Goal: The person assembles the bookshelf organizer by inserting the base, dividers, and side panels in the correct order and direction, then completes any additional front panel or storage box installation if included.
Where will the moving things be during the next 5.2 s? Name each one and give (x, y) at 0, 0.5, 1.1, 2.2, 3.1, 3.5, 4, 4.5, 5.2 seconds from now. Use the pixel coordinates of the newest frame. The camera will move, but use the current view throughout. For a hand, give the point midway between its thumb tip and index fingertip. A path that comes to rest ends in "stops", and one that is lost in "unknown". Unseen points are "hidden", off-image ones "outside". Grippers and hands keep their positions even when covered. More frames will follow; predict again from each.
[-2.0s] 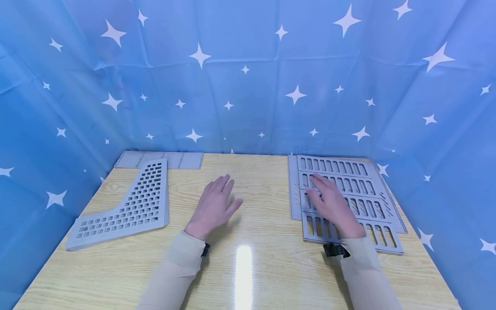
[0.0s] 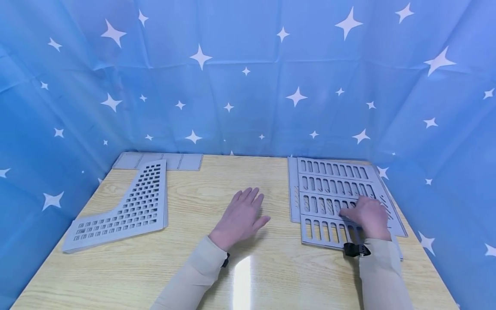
gray slotted base panel: (342, 201) (324, 201) (296, 201) (284, 201) (252, 201) stops
left hand: (272, 206) (263, 201) (252, 193) (243, 188) (233, 185) (233, 185) (232, 185) (228, 201) (232, 205)
right hand: (355, 214) (343, 210) (312, 209) (330, 210) (296, 210) (300, 205) (305, 206) (301, 209) (291, 201)

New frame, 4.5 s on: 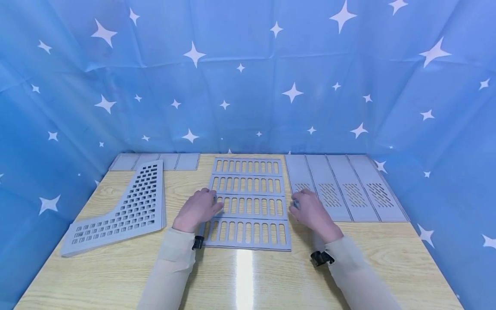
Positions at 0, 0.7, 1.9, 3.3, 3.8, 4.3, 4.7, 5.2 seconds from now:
gray slotted base panel: (247, 199) (248, 200) (263, 203) (265, 204) (265, 203) (265, 204) (267, 204) (269, 205)
gray L-shaped perforated divider: (136, 210) (136, 210) (136, 210) (136, 210) (137, 209) (135, 199) (144, 191) (166, 180)
left hand: (225, 200) (229, 204) (242, 210) (162, 197) (142, 204) (140, 189) (147, 173) (165, 174)
right hand: (298, 206) (288, 198) (308, 200) (308, 209) (310, 209) (311, 208) stops

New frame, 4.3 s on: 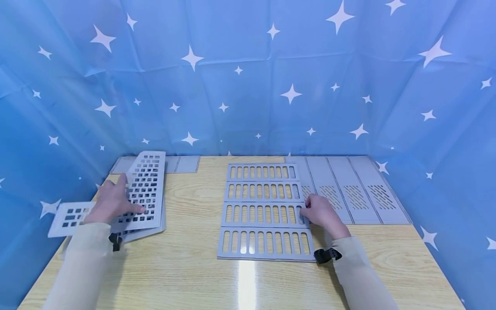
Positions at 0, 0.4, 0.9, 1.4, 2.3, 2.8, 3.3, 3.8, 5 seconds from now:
gray slotted base panel: (264, 206) (266, 206) (269, 207) (274, 213) (280, 224) (279, 224) (279, 222) (278, 223) (280, 227)
gray L-shaped perforated divider: (134, 201) (143, 194) (164, 183) (190, 172) (215, 159) (216, 158) (211, 157) (211, 158) (220, 159)
left hand: (140, 192) (146, 176) (164, 177) (186, 167) (213, 157) (214, 154) (213, 154) (216, 158) (214, 163)
right hand: (311, 210) (313, 211) (314, 212) (320, 217) (323, 207) (320, 199) (319, 196) stops

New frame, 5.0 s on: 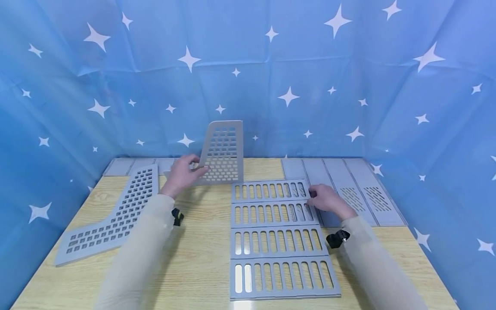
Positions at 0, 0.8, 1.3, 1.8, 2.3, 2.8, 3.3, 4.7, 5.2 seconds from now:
gray slotted base panel: (277, 229) (275, 229) (276, 229) (273, 229) (272, 229) (270, 229) (267, 224) (266, 216) (266, 216)
gray L-shaped perforated divider: (217, 161) (229, 161) (230, 160) (248, 158) (258, 160) (264, 157) (279, 152) (277, 147) (277, 147)
left hand: (211, 165) (201, 166) (196, 165) (208, 166) (218, 168) (222, 172) (238, 168) (176, 182) (146, 196)
right hand: (313, 198) (310, 187) (312, 183) (309, 182) (310, 182) (309, 182) (307, 177) (312, 202) (310, 208)

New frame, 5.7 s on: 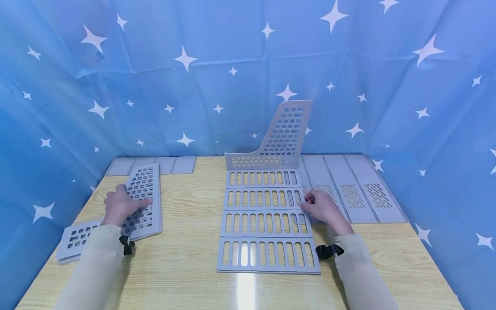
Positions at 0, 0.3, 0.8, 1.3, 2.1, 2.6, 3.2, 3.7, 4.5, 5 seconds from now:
gray L-shaped perforated divider: (276, 145) (276, 145) (276, 145) (276, 145) (276, 145) (276, 145) (276, 145) (276, 145) (269, 145) (271, 133)
gray L-shaped perforated divider: (133, 211) (134, 205) (155, 194) (189, 172) (201, 165) (202, 166) (202, 167) (203, 167) (227, 169) (234, 169)
left hand: (141, 194) (139, 185) (158, 169) (188, 157) (201, 153) (203, 160) (198, 166) (183, 176) (190, 173) (195, 174)
right hand: (309, 204) (309, 204) (309, 204) (309, 204) (309, 204) (308, 199) (307, 199) (304, 192) (299, 191) (300, 190)

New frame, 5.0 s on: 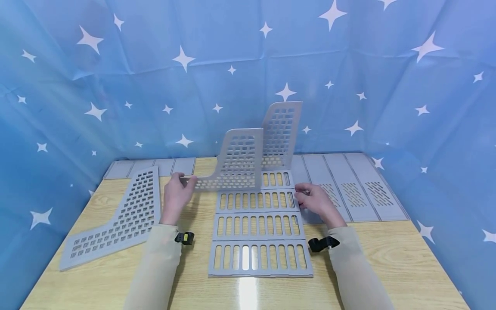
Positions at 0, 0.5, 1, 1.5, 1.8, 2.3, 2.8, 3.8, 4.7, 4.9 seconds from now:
gray slotted base panel: (258, 214) (257, 215) (258, 214) (263, 208) (263, 203) stops
gray L-shaped perforated divider: (271, 145) (271, 145) (265, 138) (266, 135) stops
gray L-shaped perforated divider: (234, 170) (255, 169) (271, 165) (275, 158) (273, 153) stops
gray L-shaped perforated divider: (133, 217) (133, 217) (133, 217) (133, 217) (133, 217) (133, 217) (133, 217) (134, 216) (158, 193) (174, 187)
left hand: (195, 176) (212, 176) (226, 177) (227, 175) (228, 171) (221, 175) (168, 186) (137, 206) (152, 182) (168, 179)
right hand: (301, 190) (303, 189) (304, 188) (308, 184) (307, 182) (307, 188) (309, 195) (304, 200) stops

